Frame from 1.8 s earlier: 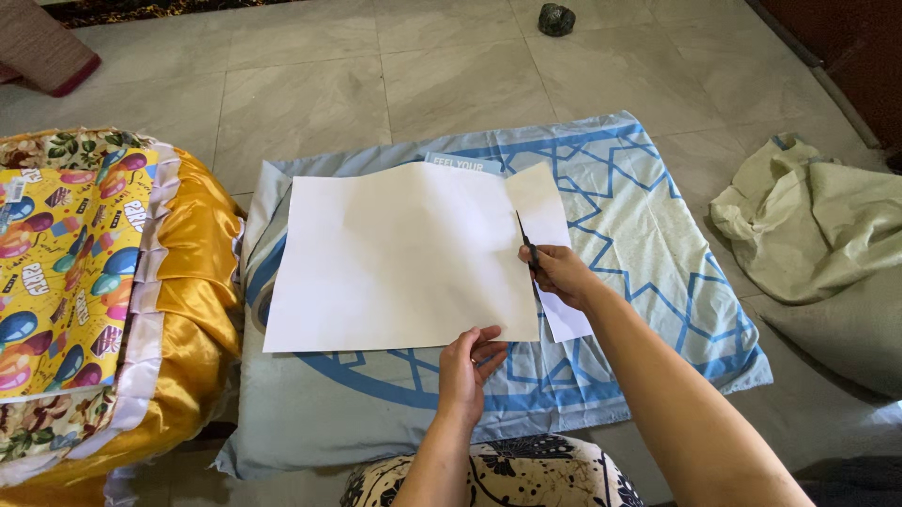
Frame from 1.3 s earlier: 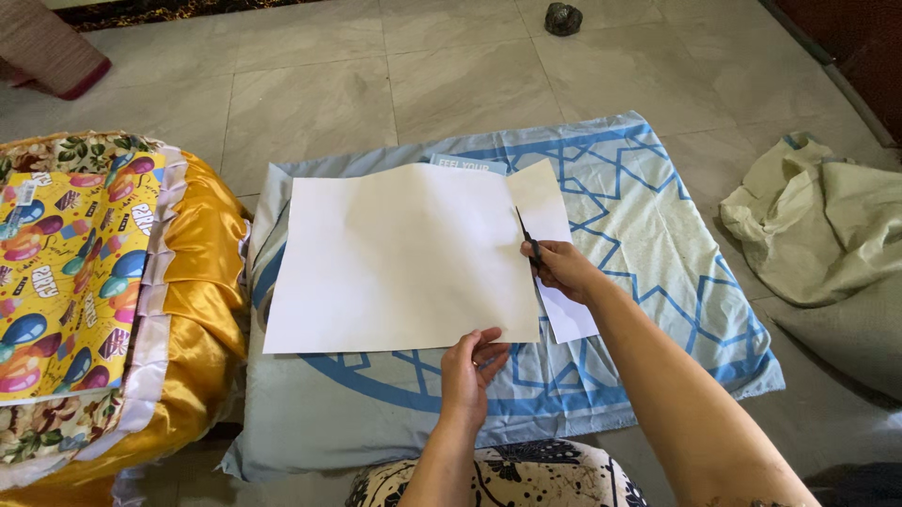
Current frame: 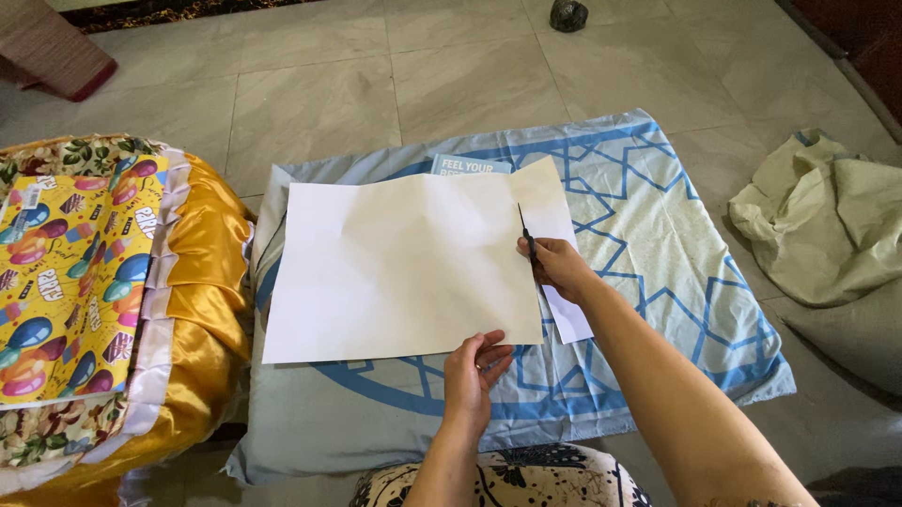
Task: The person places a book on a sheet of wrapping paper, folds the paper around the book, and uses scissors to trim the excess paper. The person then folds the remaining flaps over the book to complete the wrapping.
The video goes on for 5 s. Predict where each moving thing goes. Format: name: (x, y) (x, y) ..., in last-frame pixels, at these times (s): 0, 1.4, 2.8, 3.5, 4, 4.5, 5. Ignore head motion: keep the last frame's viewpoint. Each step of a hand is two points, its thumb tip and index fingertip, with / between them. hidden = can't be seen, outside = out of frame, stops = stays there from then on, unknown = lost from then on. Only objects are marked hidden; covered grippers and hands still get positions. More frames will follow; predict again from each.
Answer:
black-handled scissors: (528, 239) (525, 230) (524, 221) (516, 223) (524, 248) (542, 291) (555, 302)
wrapping paper sheet, yellow with white back: (402, 266) (403, 267) (402, 271) (396, 282) (398, 288) (404, 310) (417, 355)
narrow white paper strip: (555, 245) (555, 245) (555, 245) (555, 245) (559, 273) (574, 332) (593, 340)
left hand: (474, 337)/(498, 334) (478, 339)/(503, 337) (476, 338)/(501, 337) (525, 334)/(519, 342) (534, 313)/(497, 253) (521, 378)/(501, 324) (556, 390)/(517, 324)
right hand: (521, 240)/(523, 258) (517, 232)/(522, 250) (518, 225)/(520, 242) (513, 225)/(518, 241) (521, 250)/(519, 266) (538, 294)/(533, 312) (558, 308)/(550, 323)

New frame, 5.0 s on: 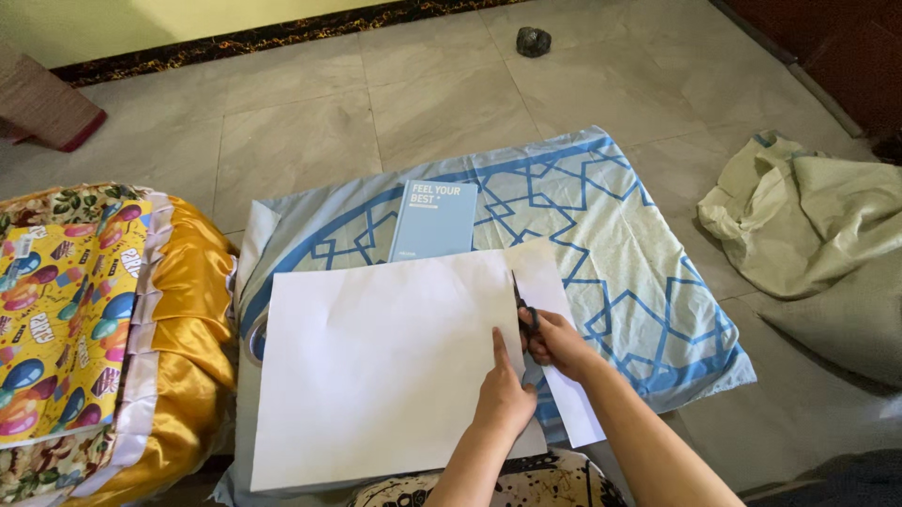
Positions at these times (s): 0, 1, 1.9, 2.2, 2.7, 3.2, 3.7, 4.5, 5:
black-handled scissors: (521, 306) (519, 297) (517, 291) (516, 287) (516, 284) (512, 277) (512, 274) (519, 276) (538, 284)
left hand: (527, 389)/(487, 329) (526, 382)/(497, 326) (527, 381)/(499, 324) (527, 382)/(500, 324) (527, 382)/(501, 325) (526, 383)/(500, 326) (524, 384)/(498, 326) (522, 356)/(498, 322) (439, 370)/(427, 345)
right hand: (524, 311)/(519, 326) (517, 305)/(518, 320) (512, 299)/(508, 309) (510, 291)/(505, 303) (509, 288)/(507, 301) (508, 281)/(503, 291) (504, 279)/(504, 293) (525, 301)/(535, 280) (543, 300)/(547, 293)

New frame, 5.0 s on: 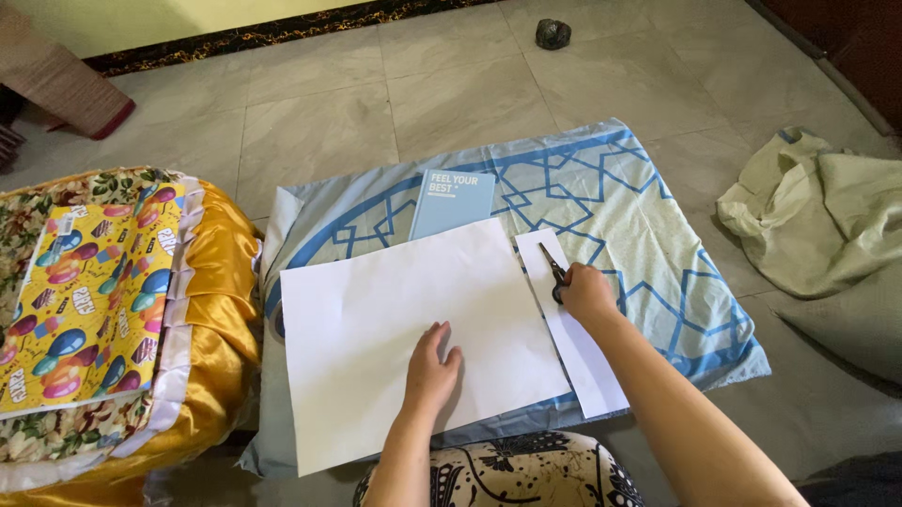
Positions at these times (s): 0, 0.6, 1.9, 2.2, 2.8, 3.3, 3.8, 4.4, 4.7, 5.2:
black-handled scissors: (557, 270) (567, 274) (575, 269) (646, 248) (625, 264) stops
wrapping paper sheet, yellow with white back: (414, 338) (438, 342) (457, 339) stops
narrow white paper strip: (569, 321) (605, 313) (595, 320) (640, 292) stops
light blue book: (454, 207) (454, 207) (454, 207) (454, 207) (454, 207) (454, 207) (455, 196) (460, 136) (474, 184) (479, 333)
left hand: (456, 348)/(445, 324) (445, 350)/(433, 324) (455, 353)/(444, 328) (456, 355)/(445, 329) (455, 350)/(444, 327) (440, 239)/(421, 222) (428, 221)/(423, 222) (433, 171)/(425, 152) (440, 225)/(433, 207) (451, 357)/(443, 336)
right hand: (562, 286)/(565, 280) (548, 318)/(556, 297) (577, 289)/(592, 278) (641, 268)/(658, 258) (629, 285)/(635, 266) (508, 223)/(513, 215) (484, 207)/(487, 206) (490, 170)/(513, 139) (516, 230)/(520, 210) (517, 341)/(519, 333)

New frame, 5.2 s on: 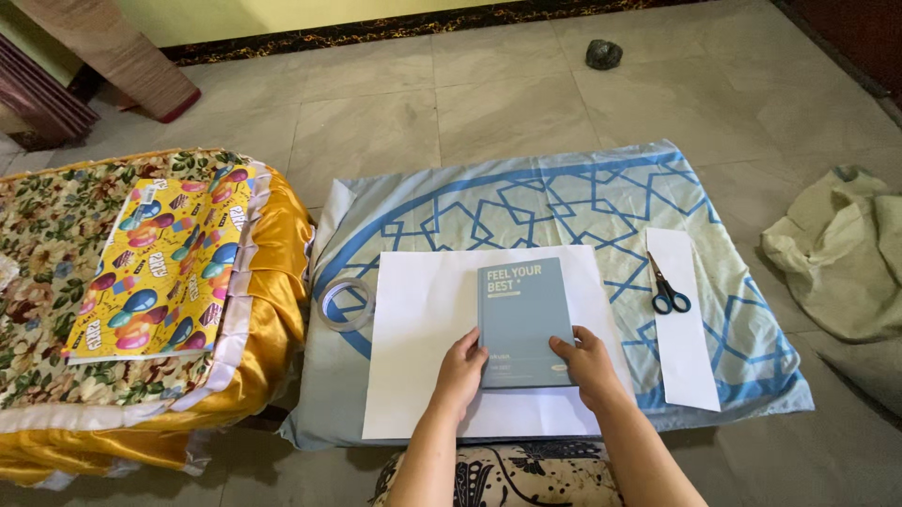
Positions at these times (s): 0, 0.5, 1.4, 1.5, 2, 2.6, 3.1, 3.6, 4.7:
wrapping paper sheet, yellow with white back: (493, 339) (493, 339) (493, 339) (493, 339) (493, 339) (489, 334) (502, 336) (532, 332) (537, 331)
light blue book: (526, 321) (525, 328) (504, 329) (503, 328) (500, 328) (540, 313) stops
left hand: (487, 348)/(479, 328) (489, 350)/(483, 331) (465, 348)/(458, 330) (465, 348)/(458, 330) (461, 343)/(453, 327) (373, 357)/(346, 345) (414, 339)/(399, 313) (524, 336)/(507, 306) (534, 363)/(525, 313)
right hand: (551, 339)/(553, 332) (551, 351)/(571, 330) (529, 355)/(544, 332) (529, 356)/(543, 332) (534, 353)/(551, 327) (599, 352)/(630, 334) (512, 369)/(513, 329) (530, 348)/(514, 341) (587, 348)/(618, 327)

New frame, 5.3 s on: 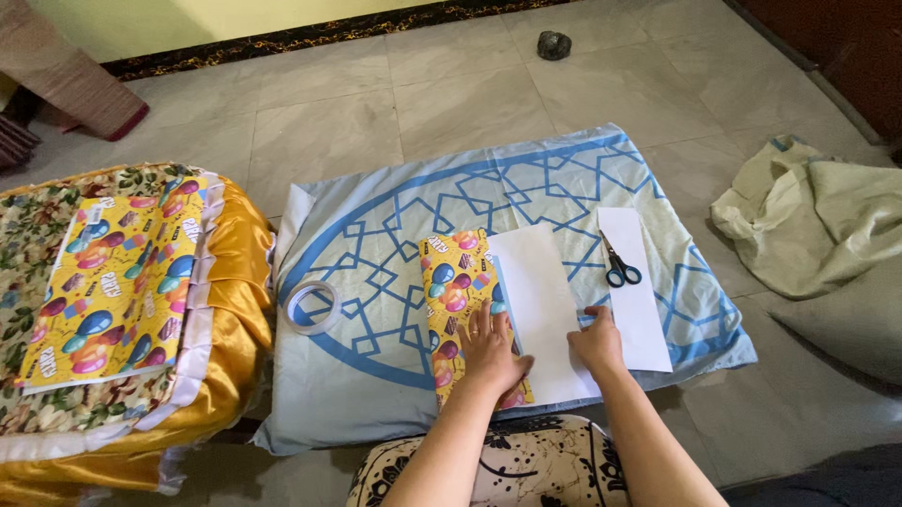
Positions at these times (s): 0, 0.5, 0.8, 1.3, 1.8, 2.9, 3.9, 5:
wrapping paper sheet, yellow with white back: (502, 318) (503, 317) (499, 319) (491, 323) (478, 323) (478, 322) (475, 320) (494, 316)
light blue book: (502, 299) (502, 299) (502, 299) (475, 322) (470, 319) (468, 318) (465, 302) (483, 308)
left hand: (531, 363)/(500, 310) (528, 370)/(505, 313) (528, 386)/(499, 314) (446, 323)/(410, 305) (369, 322)/(398, 308) (380, 321)/(413, 310) (382, 316)/(408, 299) (457, 318)/(448, 303)
right hand: (570, 336)/(589, 311) (571, 337)/(589, 311) (558, 332)/(575, 308) (507, 348)/(520, 340) (508, 328)/(523, 329) (500, 318)/(507, 318) (502, 304)/(513, 297) (509, 314)/(513, 303)

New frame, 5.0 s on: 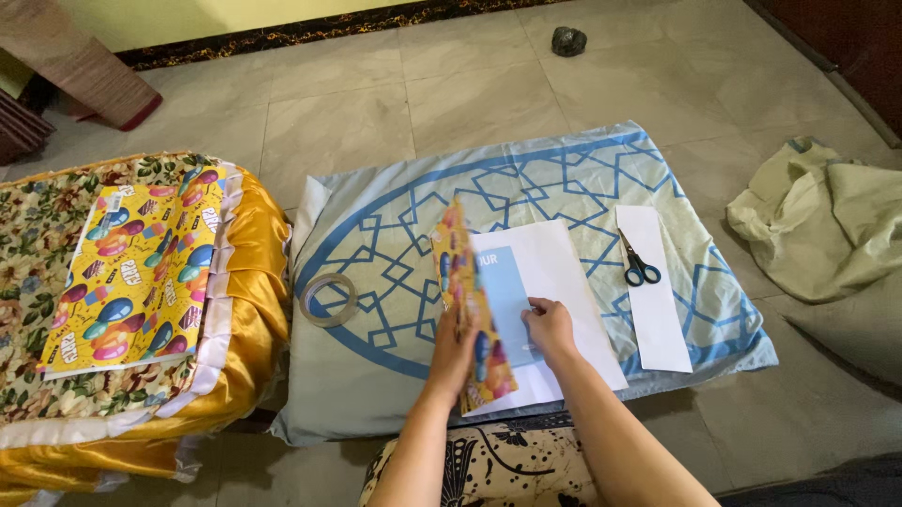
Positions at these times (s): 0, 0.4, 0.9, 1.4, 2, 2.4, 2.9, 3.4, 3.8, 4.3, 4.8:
light blue book: (503, 307) (527, 294) (547, 307) stops
left hand: (478, 317)/(465, 301) (521, 374)/(491, 327) (514, 391)/(496, 331) (512, 376)/(498, 329) (529, 374)/(506, 304) (525, 375)/(503, 305) (523, 376)/(500, 309) (521, 371)/(499, 311) (524, 376)/(501, 307) stops
right hand: (525, 313)/(530, 303) (530, 314)/(540, 314) (538, 340)/(553, 336) (541, 362)/(558, 350) (547, 358)/(564, 340) (583, 324)/(601, 303) (510, 337)/(510, 299) (509, 329)/(505, 302) (581, 320)/(586, 297) (589, 344)/(604, 318) (593, 348)/(607, 324)

